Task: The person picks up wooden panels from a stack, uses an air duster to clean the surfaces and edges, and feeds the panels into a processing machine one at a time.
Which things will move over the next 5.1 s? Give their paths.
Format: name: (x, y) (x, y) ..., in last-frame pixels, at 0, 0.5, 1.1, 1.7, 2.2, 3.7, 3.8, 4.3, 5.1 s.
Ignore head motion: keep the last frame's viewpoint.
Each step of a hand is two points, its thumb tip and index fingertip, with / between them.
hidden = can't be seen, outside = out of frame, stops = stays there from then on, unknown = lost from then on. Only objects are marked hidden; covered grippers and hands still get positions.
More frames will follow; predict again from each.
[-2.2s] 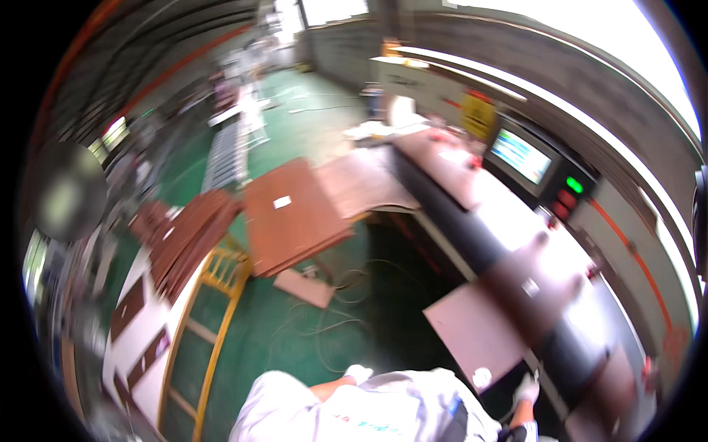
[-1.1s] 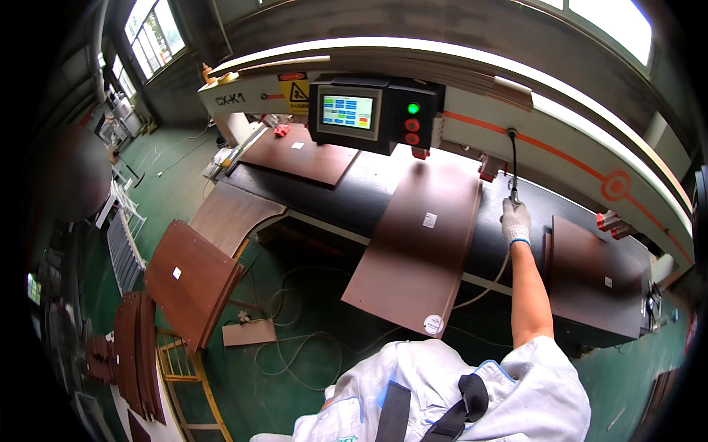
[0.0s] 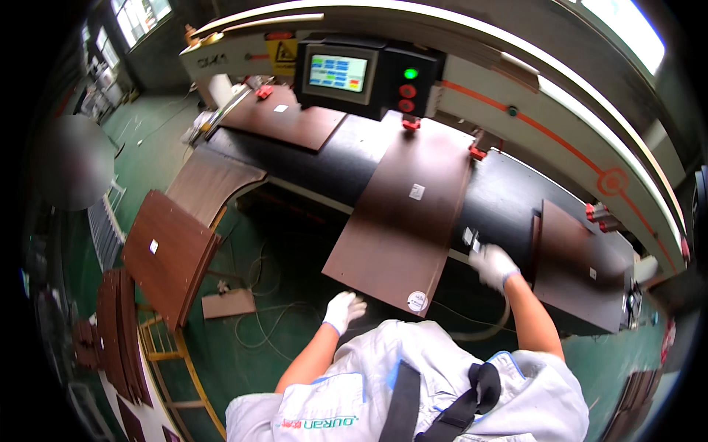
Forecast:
air duster gun with hose: (473, 242) (420, 265) (319, 176) (328, 156) (300, 177) (358, 152) (362, 153) (332, 162) (330, 145)
brown wooden panel with white label: (283, 116) (283, 116) (283, 116) (283, 116) (284, 151) (266, 130) (268, 127) (265, 110) (257, 101)
left hand: (351, 294)/(353, 294) (351, 303)/(352, 301) (248, 324)/(254, 322) (262, 245)/(267, 246) (288, 213)/(302, 223) (218, 170)/(214, 163) (241, 176)/(234, 165) (269, 159)/(262, 143) (273, 148)/(268, 139)
right hand: (473, 259)/(478, 269) (417, 276)/(421, 292) (324, 186)/(328, 196) (341, 171)/(347, 175) (301, 185)/(309, 194) (344, 163)/(359, 161) (350, 167)/(366, 164) (323, 173)/(345, 155) (325, 160)/(342, 145)

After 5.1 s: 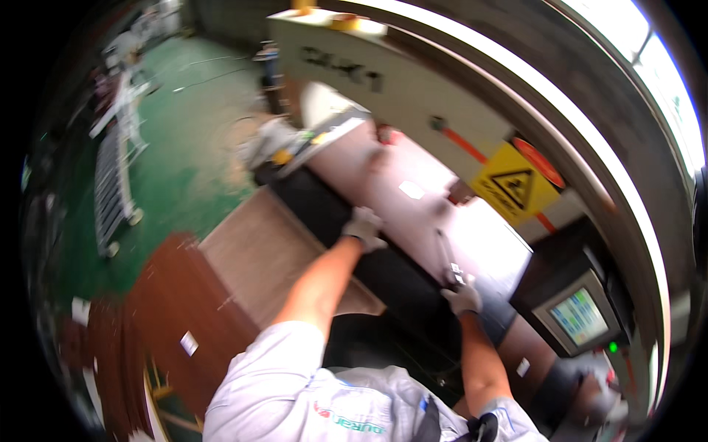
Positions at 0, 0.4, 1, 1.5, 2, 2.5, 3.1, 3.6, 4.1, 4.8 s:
air duster gun with hose: (456, 273) hidden hidden hidden hidden (420, 239) (418, 195) (385, 200) (467, 374) outside
brown wooden panel with white label: (412, 201) (352, 274) stops
brown wooden panel with round sticker: (522, 370) (522, 370) (522, 370) (522, 370) (522, 370) (522, 370) (522, 370) (522, 370) (522, 370) (505, 389)
left hand: (384, 245)/(378, 223) (230, 321)/(205, 309) (211, 362)/(190, 355) (212, 362)/(192, 354) (212, 362)/(193, 356) (213, 367)/(196, 359) (209, 368)/(193, 360) (210, 368)/(194, 360) (218, 356)/(206, 347) (438, 414)/(433, 407)
right hand: (446, 293)/(468, 278) (435, 287)/(435, 291) (396, 268)/(395, 280) (400, 267)/(398, 280) (412, 251)/(407, 261) (412, 234)/(412, 251) (404, 201)/(398, 215) (377, 207)/(378, 225) (468, 388)/(467, 397) outside

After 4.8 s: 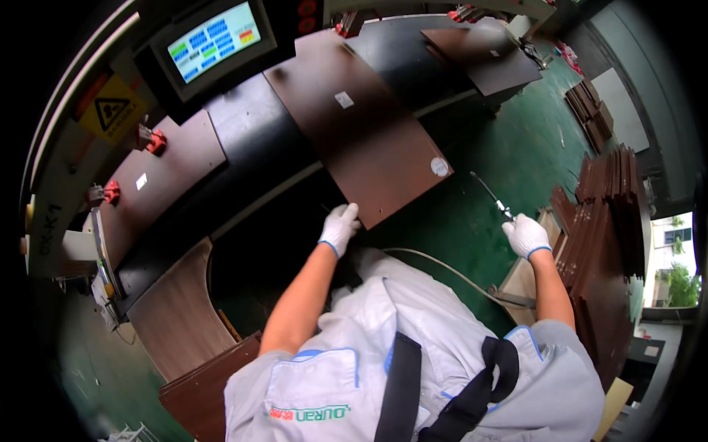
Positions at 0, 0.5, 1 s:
air duster gun with hose: (504, 210) (418, 130) hidden
brown wooden panel with round sticker: (354, 124) (371, 165) (367, 279)
left hand: (354, 206)/(354, 207) (381, 258)/(384, 259) (453, 337)/(439, 347)
right hand: (508, 224)/(517, 230) (420, 142)/(424, 152) (363, 196)/(355, 204)

